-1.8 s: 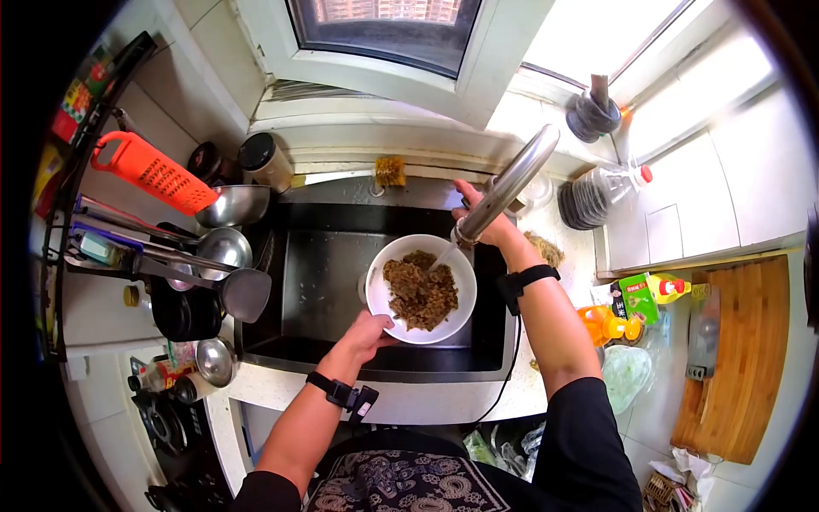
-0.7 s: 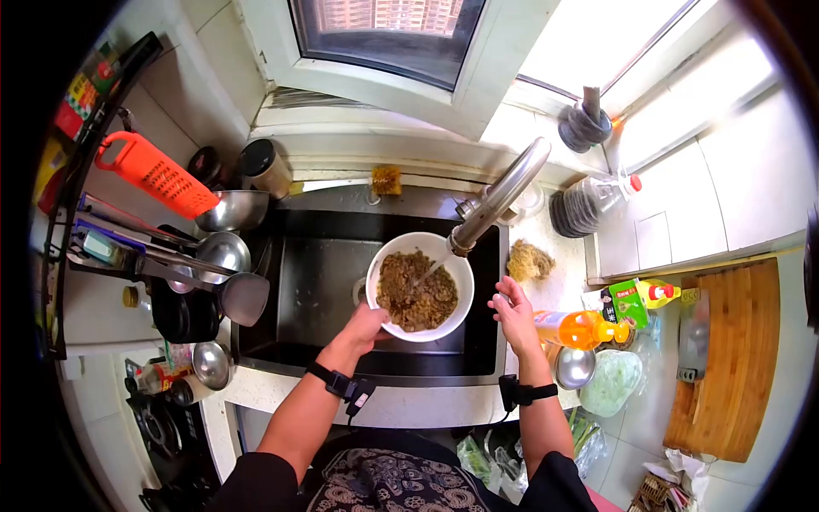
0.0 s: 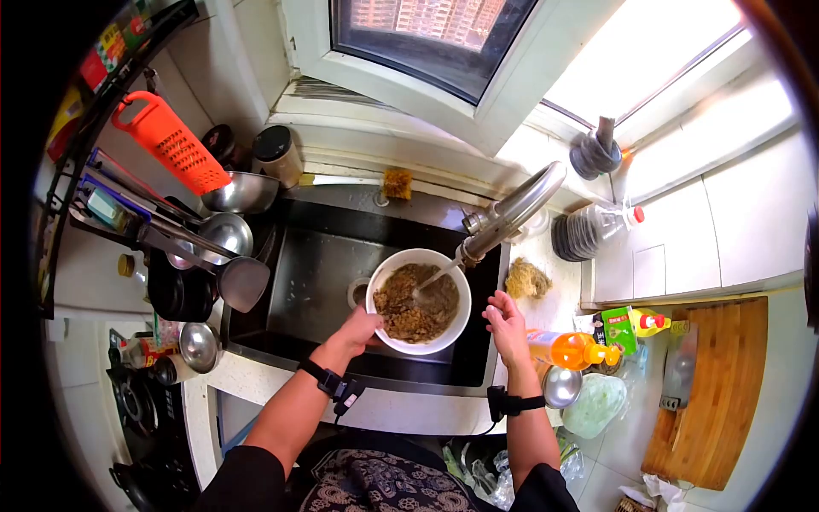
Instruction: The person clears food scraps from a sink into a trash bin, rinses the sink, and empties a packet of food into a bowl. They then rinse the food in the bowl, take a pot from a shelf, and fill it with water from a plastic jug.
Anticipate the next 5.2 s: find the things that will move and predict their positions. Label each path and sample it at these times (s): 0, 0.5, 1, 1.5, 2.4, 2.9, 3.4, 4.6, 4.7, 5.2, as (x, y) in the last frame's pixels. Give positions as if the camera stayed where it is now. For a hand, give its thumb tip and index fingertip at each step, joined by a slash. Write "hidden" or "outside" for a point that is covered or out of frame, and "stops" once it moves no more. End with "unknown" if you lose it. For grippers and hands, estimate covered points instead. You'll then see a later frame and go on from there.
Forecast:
white bowl of chopped food: (418, 301) (416, 302) (416, 293) (415, 299) (415, 294) (417, 292) (424, 294) (458, 280) (454, 281) (425, 293)
left hand: (386, 322)/(388, 306) (385, 325)/(386, 308) (385, 318)/(386, 302) (384, 323)/(385, 306) (386, 320)/(384, 302) (386, 320)/(385, 300) (390, 316)/(390, 296) (422, 289)/(424, 279) (418, 291)/(421, 282) (391, 305)/(393, 294)
right hand: (489, 308)/(495, 292) (488, 311)/(493, 296) (477, 308)/(480, 295) (459, 308)/(460, 297) (418, 328)/(415, 319) (406, 320)/(399, 307) (412, 298)/(414, 291) (464, 296)/(467, 283) (470, 289)/(472, 276) (455, 232)/(455, 214)

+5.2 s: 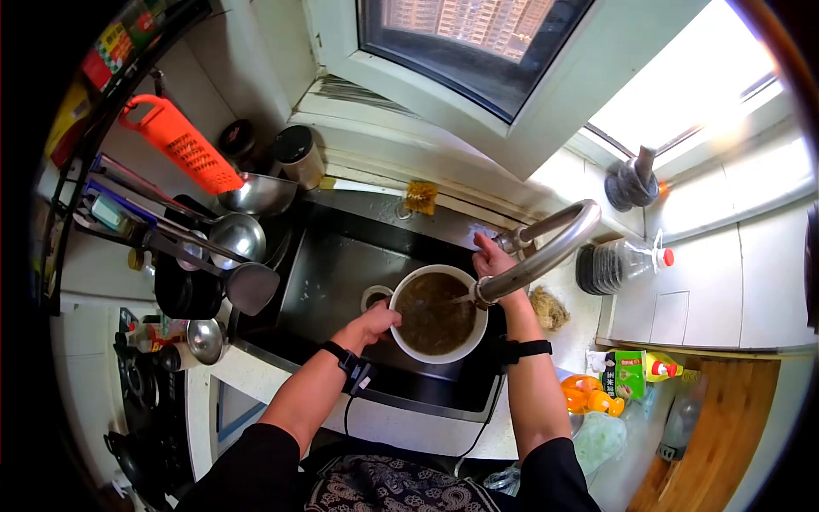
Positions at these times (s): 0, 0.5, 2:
white bowl of chopped food: (438, 314) (422, 316) (264, 398)
metal faucet handle: (502, 242) (503, 234) (394, 335)
left hand: (401, 322)/(405, 309) (384, 331)/(389, 317) (240, 417)/(247, 396)
right hand: (476, 256)/(478, 236) (484, 250)/(487, 233) (300, 408)/(299, 386)

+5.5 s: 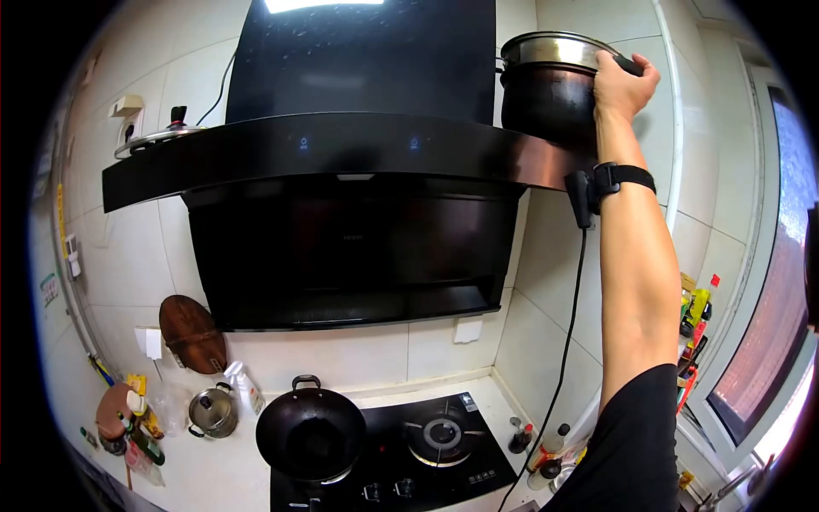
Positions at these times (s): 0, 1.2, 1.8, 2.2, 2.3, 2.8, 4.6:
dark steel pot with black handles: hidden (672, 155) outside outside outside (637, 493) (581, 480)
perforated steel steamer insert: hidden (670, 67) (560, 456) outside (549, 500) (690, 358) hidden

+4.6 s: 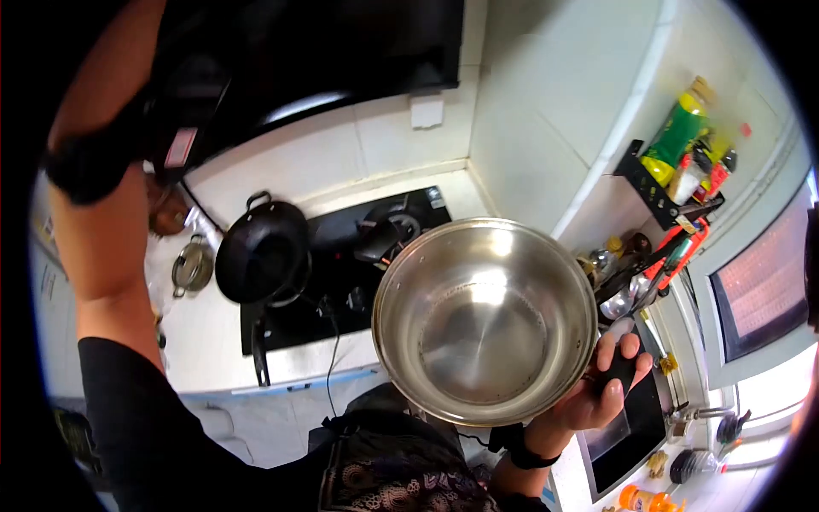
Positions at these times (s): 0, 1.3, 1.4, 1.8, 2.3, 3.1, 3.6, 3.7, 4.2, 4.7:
dark steel pot with black handles: (484, 323) (191, 447) (195, 450) (208, 451) (252, 449) (276, 439) stops
white plastic jug: hidden (219, 454) (219, 454) (219, 454) (219, 454) (219, 454) (219, 454) (219, 454) (218, 454) (224, 470)
right hand: (618, 385)/(641, 361) (179, 424)/(184, 393) (191, 426)/(192, 401) (211, 430)/(217, 423) (256, 432)/(264, 432) (282, 421)/(288, 420) (265, 422)/(270, 416) (253, 421)/(256, 415) (191, 421)/(190, 410) (195, 425)/(194, 418)

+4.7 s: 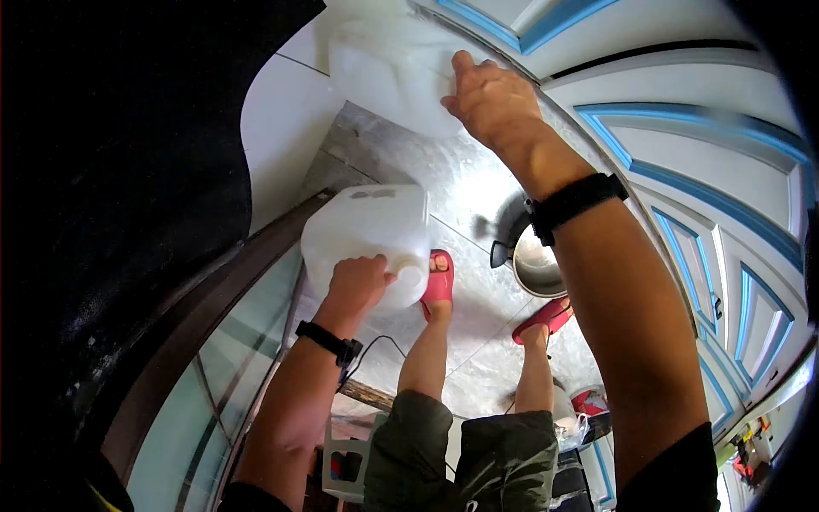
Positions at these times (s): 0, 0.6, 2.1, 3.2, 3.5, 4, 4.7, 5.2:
white plastic jug: (367, 243) (341, 297) (367, 321) stops
white plastic jug: (399, 74) (437, 149) (438, 187) (477, 242) (481, 256) (466, 279) (464, 292) (466, 298)
white jug cap: (466, 92) (495, 199) (521, 232) (646, 396) (639, 423) (604, 442) (596, 443) (592, 443)
left hand: (392, 279)/(378, 272) (344, 341)/(337, 327) (431, 223)/(444, 195) (560, 295)/(561, 254) (572, 295)/(569, 262) (563, 307)/(552, 288) (559, 317)/(550, 302) (560, 322)/(549, 311)
right hand: (450, 98)/(468, 72) (492, 210)/(500, 191) (495, 250)/(496, 236) (635, 402)/(650, 388) (632, 426)/(643, 417) (596, 446)/(607, 437) (588, 446)/(599, 438) (584, 446)/(595, 437)

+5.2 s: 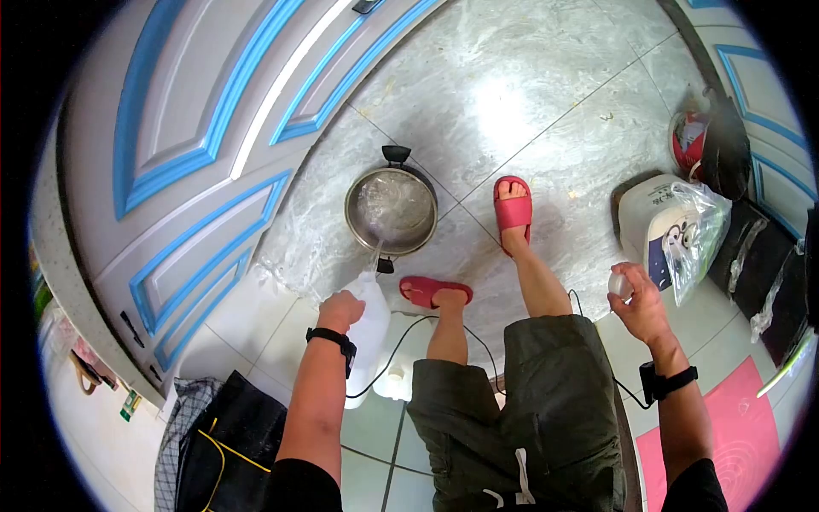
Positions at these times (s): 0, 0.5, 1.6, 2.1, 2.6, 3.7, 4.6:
white plastic jug: (362, 333) (362, 330) (363, 328) (361, 327) (363, 325) (358, 317) (318, 347)
white jug cap: (619, 285) (618, 282) (615, 281) (615, 279) (615, 281) (607, 273) (343, 324)
left hand: (364, 303)/(350, 312) (361, 301)/(351, 307) (362, 297)/(351, 305) (360, 296)/(349, 304) (362, 290)/(351, 297) (359, 288)/(347, 291) (332, 361)/(314, 334)
right hand: (616, 297)/(618, 270) (615, 294)/(618, 268) (613, 294)/(615, 267) (612, 292)/(614, 265) (611, 292)/(614, 266) (604, 284)/(604, 258) (357, 331)/(337, 318)

